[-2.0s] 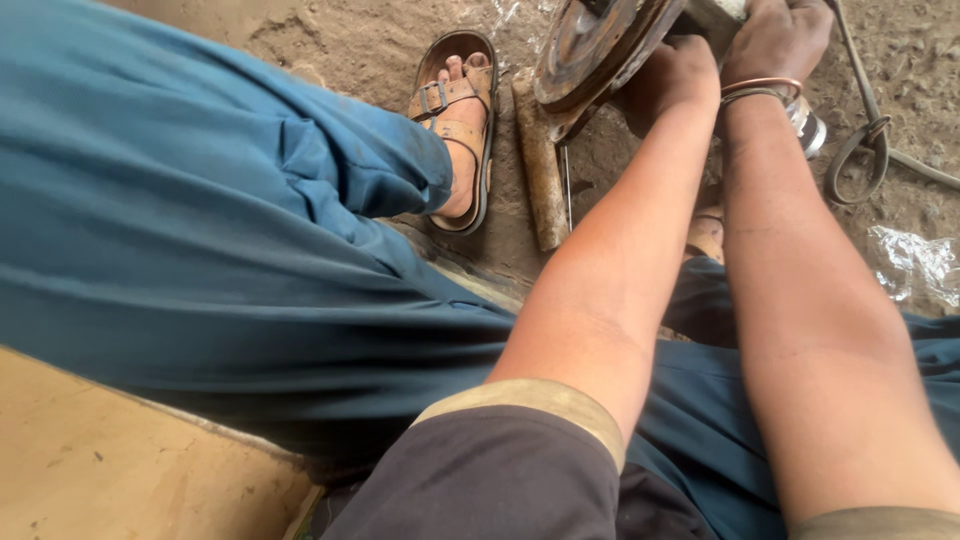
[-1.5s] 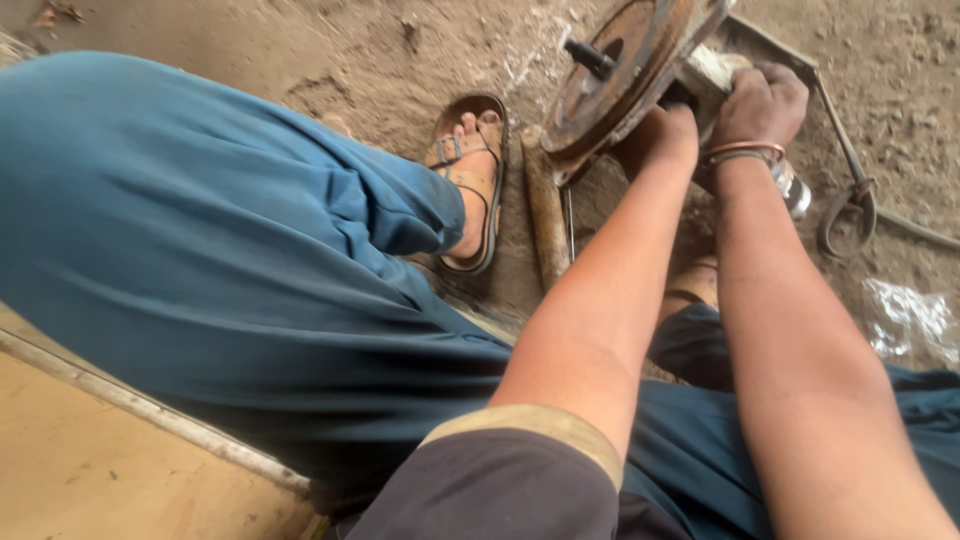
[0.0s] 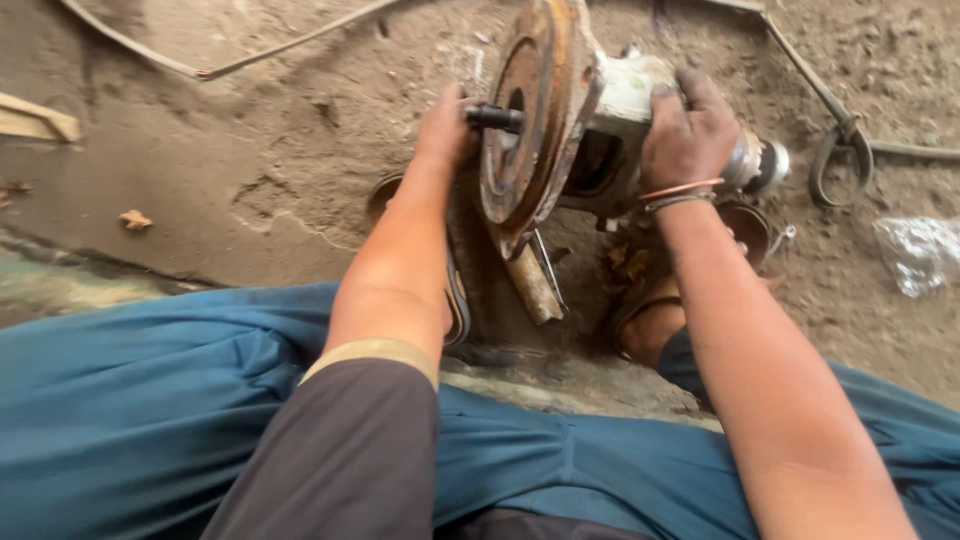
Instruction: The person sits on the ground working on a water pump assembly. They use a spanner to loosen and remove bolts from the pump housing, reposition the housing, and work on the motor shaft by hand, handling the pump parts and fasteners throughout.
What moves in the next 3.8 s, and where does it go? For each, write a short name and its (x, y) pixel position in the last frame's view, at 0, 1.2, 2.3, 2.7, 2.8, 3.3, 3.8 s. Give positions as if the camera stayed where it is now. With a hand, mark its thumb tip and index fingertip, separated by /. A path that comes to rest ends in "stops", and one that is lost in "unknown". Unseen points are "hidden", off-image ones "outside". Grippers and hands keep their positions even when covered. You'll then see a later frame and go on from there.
rusty water pump assembly: (622, 138) (618, 94) (624, 79) (623, 65) (620, 67) (622, 64) (592, 69)
left hand: (477, 112)/(476, 91) (591, 106)/(564, 91) (601, 86)/(560, 59) (600, 82)/(561, 63) (598, 81)/(559, 63) (599, 78)/(560, 64) (579, 84)/(542, 71)
right hand: (667, 85)/(683, 64) (662, 53)/(670, 31) (659, 37)/(665, 22) (658, 37)/(668, 19) (659, 38)/(671, 20) (654, 34)/(672, 15) (636, 44)/(652, 22)

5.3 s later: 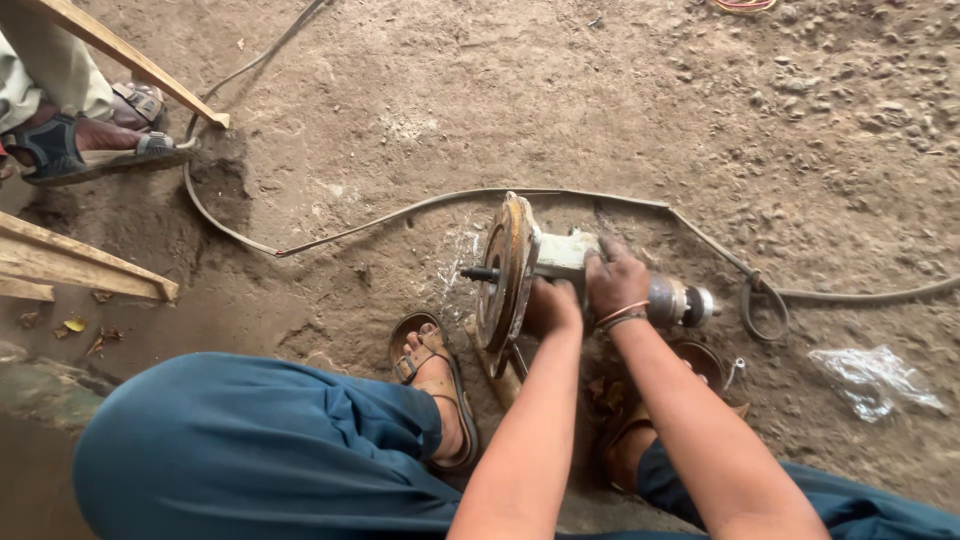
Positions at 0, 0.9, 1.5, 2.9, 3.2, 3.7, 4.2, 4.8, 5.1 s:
rusty water pump assembly: (567, 267) (551, 267) (547, 270) (594, 247) (576, 248) (558, 257) (559, 267) (558, 255) (551, 250)
left hand: (563, 283)/(549, 282) (546, 287)/(531, 291) (536, 292)/(511, 284) (615, 276)/(588, 265) (589, 257)/(565, 254) (567, 253)/(570, 267) (555, 323)/(535, 293) (544, 248)/(516, 234) (543, 245)/(526, 236)
right hand: (592, 252)/(601, 238) (581, 258)/(589, 240) (578, 256)/(589, 253) (609, 224)/(614, 239) (593, 213)/(601, 229) (580, 224)/(589, 237) (578, 211)/(592, 238) (574, 202)/(589, 226) (569, 205)/(583, 227)

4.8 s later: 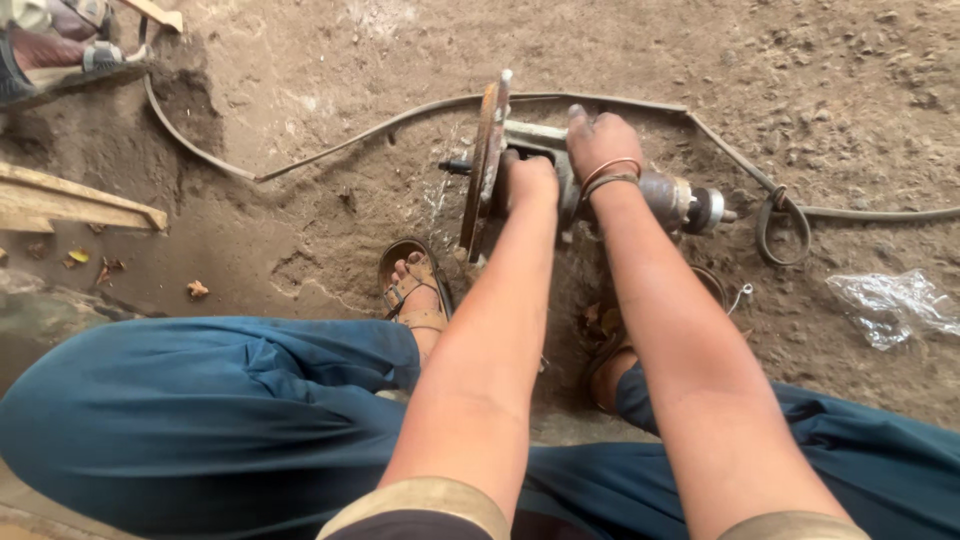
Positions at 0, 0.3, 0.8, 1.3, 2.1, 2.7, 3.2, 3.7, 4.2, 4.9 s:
rusty water pump assembly: (555, 168) (548, 163) (551, 164) (538, 181) (566, 187) (570, 183) (564, 167) (563, 173) (569, 159) (570, 149)
steel spanner: (528, 327) (528, 327) (528, 327) (528, 327) (552, 298) (604, 147) (570, 190) (538, 144) (577, 138) (583, 139)
left hand: (539, 160)/(510, 144) (539, 157)/(522, 146) (552, 171)/(541, 165) (494, 287)/(512, 275) (478, 178)/(480, 155) (520, 311)/(526, 295) (562, 201)/(546, 168) (592, 201)/(550, 159) (623, 187)/(618, 160) (617, 210)/(596, 158)
right hand: (573, 103)/(592, 132) (567, 107)/(585, 133) (571, 117)/(587, 137) (558, 138)/(573, 135) (555, 321)/(567, 310) (628, 135)/(631, 135) (590, 228)/(604, 220) (547, 138)/(551, 129) (603, 129)/(593, 135) (606, 91)/(608, 98)

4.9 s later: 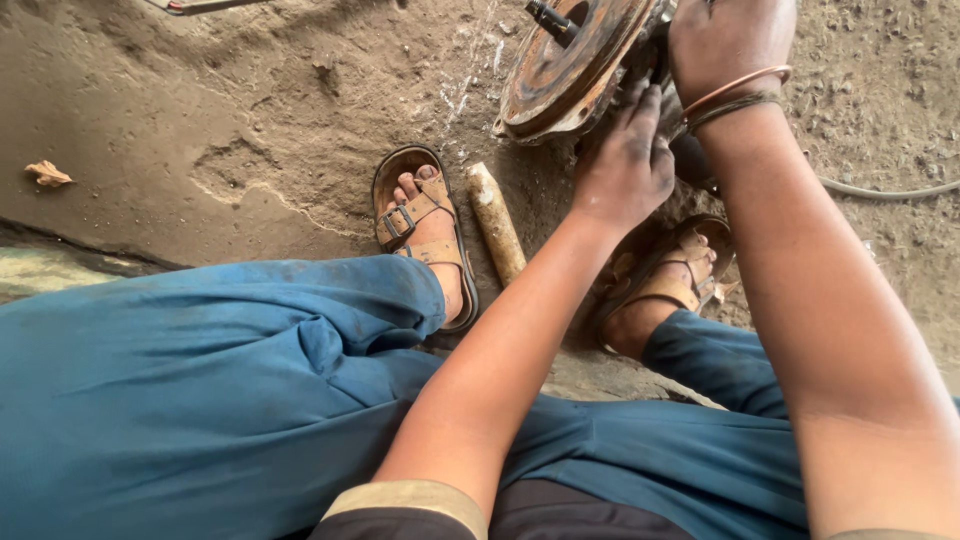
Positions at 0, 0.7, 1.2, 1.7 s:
rusty water pump assembly: (654, 63) (656, 79) (656, 83) (649, 85)
left hand: (661, 145)/(653, 80) (629, 188)/(658, 133) (625, 186)/(658, 128) (633, 191)/(660, 130)
right hand: outside/(701, 8) (739, 40)/(715, 43) unknown

